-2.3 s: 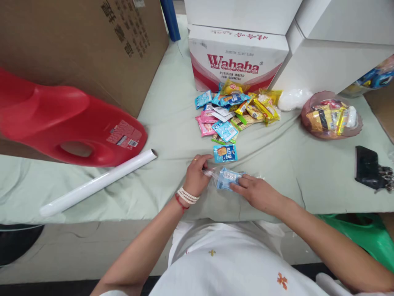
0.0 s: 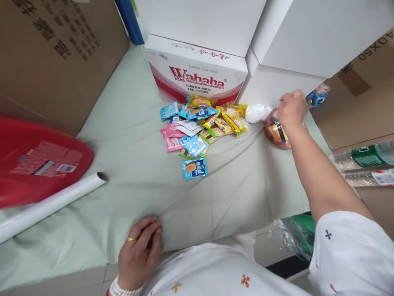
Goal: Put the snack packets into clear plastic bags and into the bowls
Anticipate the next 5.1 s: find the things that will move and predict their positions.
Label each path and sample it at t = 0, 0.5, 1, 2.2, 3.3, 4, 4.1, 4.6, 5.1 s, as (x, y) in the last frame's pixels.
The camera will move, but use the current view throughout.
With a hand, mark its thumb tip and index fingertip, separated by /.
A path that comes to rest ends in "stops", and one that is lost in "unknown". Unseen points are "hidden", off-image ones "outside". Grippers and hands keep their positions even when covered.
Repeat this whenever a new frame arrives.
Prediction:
clear plastic bag: hidden (257, 134) (225, 192) (210, 198) (204, 191) (206, 203) (208, 206) (218, 206) (218, 206)
left hand: (158, 229)/(163, 224) (156, 231)/(161, 226) (226, 193)/(220, 195) (196, 200)/(193, 199) (181, 191)/(184, 197) (156, 194)/(157, 202) (165, 201)/(153, 198) (187, 210)/(193, 192) (193, 214)/(192, 190)
right hand: (282, 99)/(281, 106) (258, 141)/(256, 141) (237, 199)/(228, 195) (224, 195)/(222, 194) (218, 191)/(221, 183) (242, 186)/(243, 184) (243, 188)/(243, 186) (227, 135)/(227, 123) (238, 157)/(237, 160)

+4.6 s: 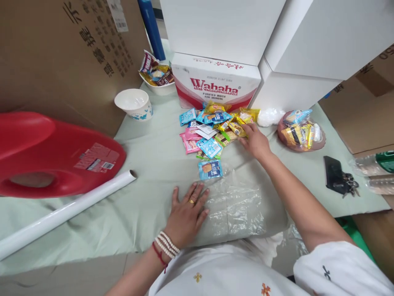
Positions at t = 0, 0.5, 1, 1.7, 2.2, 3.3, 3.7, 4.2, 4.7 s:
yellow snack packet with black stripe: hidden (254, 173) (228, 202) stops
light blue snack packet: (210, 147) (210, 147) (210, 147) (226, 146) hidden (230, 165) stops
blue biscuit packet: hidden hidden (217, 120) (217, 120) (217, 120) (206, 121) (219, 153) stops
left hand: (205, 208)/(210, 191) (209, 212)/(209, 190) (206, 213)/(203, 190) (201, 215)/(201, 195) (201, 215)/(200, 195) (196, 217)/(199, 199) (195, 218)/(199, 199) (196, 217)/(200, 199) (195, 214)/(195, 196)
right hand: (241, 138)/(241, 127) (254, 159)/(253, 162) (239, 177)/(235, 180) (234, 146)/(235, 139) (215, 165)/(209, 159) (213, 139)/(211, 125) (231, 145)/(226, 145) (219, 128)/(223, 123) (236, 132)/(235, 127)

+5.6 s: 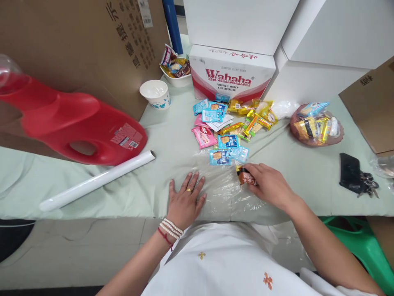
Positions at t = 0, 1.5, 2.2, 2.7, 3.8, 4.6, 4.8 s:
clear plastic bag: (233, 189) (231, 191) (226, 182) (232, 180) (212, 179) (218, 177) (223, 174)
yellow snack packet with black stripe: (239, 172) (239, 172) (239, 172) (239, 172) (218, 175) (215, 173) (218, 170)
brown snack packet: (246, 175) (227, 186) (227, 186) (227, 186) (217, 185) (217, 180) (221, 178)
left hand: (203, 194)/(206, 178) (208, 202)/(215, 205) (205, 181)/(204, 184) (210, 175)/(198, 155) (199, 173)/(199, 161) (199, 183)/(201, 182) (211, 181)/(220, 175)
right hand: (250, 182)/(242, 167) (256, 204)/(251, 204) (246, 184)/(243, 187) (227, 164)/(226, 141) (230, 189)/(221, 175) (229, 197)/(211, 196) (228, 194)/(210, 196)

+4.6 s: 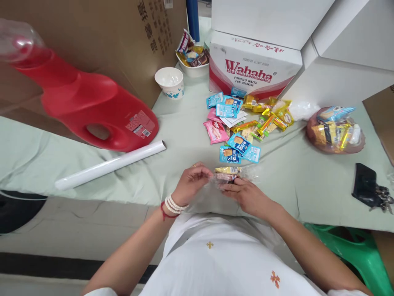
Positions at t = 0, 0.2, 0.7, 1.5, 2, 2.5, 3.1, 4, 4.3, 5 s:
clear plastic bag: (230, 175) (235, 173) (242, 167) (241, 166) (315, 162) (334, 147) (354, 130) (358, 133) stops
yellow snack packet with black stripe: (227, 170) (229, 168) (232, 166) (238, 162) (314, 161) (335, 145) (358, 128) (363, 130) stops
brown snack packet: (227, 177) (230, 175) (235, 168) (237, 170) hidden hidden hidden hidden hidden hidden
clear plastic bag: hidden hidden hidden hidden hidden hidden hidden (308, 137) (264, 182) (268, 191)
left hand: (210, 178)/(213, 178) (222, 178)/(231, 173) (234, 170)/(234, 162) (232, 177)/(225, 155) (246, 186)/(243, 170) (207, 189)/(206, 182) (203, 191)/(207, 187) (217, 184)/(222, 183) (259, 183)/(257, 176) (243, 176)/(238, 177)
right hand: (236, 195)/(219, 193) (236, 192)/(218, 192) (249, 168)/(254, 158) (234, 179)/(239, 169) (317, 169)/(317, 165) unknown

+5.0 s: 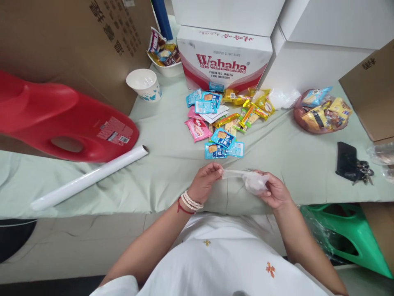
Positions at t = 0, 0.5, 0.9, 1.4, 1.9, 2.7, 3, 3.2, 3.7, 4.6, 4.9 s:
clear plastic bag: (252, 181) (230, 169) (231, 173) (222, 170) (233, 180) (232, 172) (227, 167) (228, 171) (236, 179) (237, 183) (228, 187)
left hand: (225, 170)/(222, 172) (221, 173)/(219, 176) (213, 176)/(209, 179) (223, 176)/(216, 178) (229, 175)/(222, 174) (217, 164)/(215, 173) (218, 165)/(217, 171) (225, 178)/(222, 170) (221, 173)/(215, 176) (211, 188)/(220, 187) (214, 183)/(216, 167)
right hand: (259, 173)/(258, 175) (235, 179)/(233, 178) (254, 175)/(246, 175) (232, 174)/(228, 169) (248, 186)/(245, 184) (248, 161)/(248, 164) (229, 186)/(233, 169) (231, 172)/(228, 173) (261, 183)/(267, 169) (259, 166)/(258, 170) (268, 165)/(269, 168)

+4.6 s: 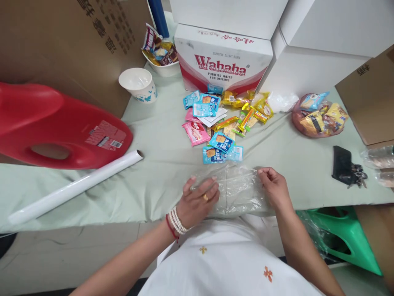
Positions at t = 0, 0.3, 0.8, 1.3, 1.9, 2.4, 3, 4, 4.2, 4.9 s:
clear plastic bag: (237, 189) (227, 194) (227, 194) (227, 194) (227, 194) (227, 194) (227, 194) (227, 194) (226, 185) (227, 177)
pink wafer packet: (196, 133) (196, 133) (189, 130) (194, 133) (200, 114) (198, 126) (223, 187) (227, 184) (227, 184) (228, 180)
left hand: (210, 195)/(219, 193) (212, 189)/(215, 172) (214, 191)/(214, 174) (214, 191)/(213, 174) (213, 191)/(212, 175) (212, 190)/(209, 172) (205, 195)/(204, 175) (196, 220)/(205, 216) (195, 202)/(198, 204) (215, 190)/(221, 181)
right hand: (259, 171)/(258, 175) (268, 170)/(268, 172) (189, 142)/(197, 130) (197, 144)/(204, 131) (208, 125)/(205, 107) (203, 142)/(199, 125) (228, 189)/(225, 167) (258, 216)/(250, 212) (261, 202)/(257, 204) (222, 153)/(220, 148)

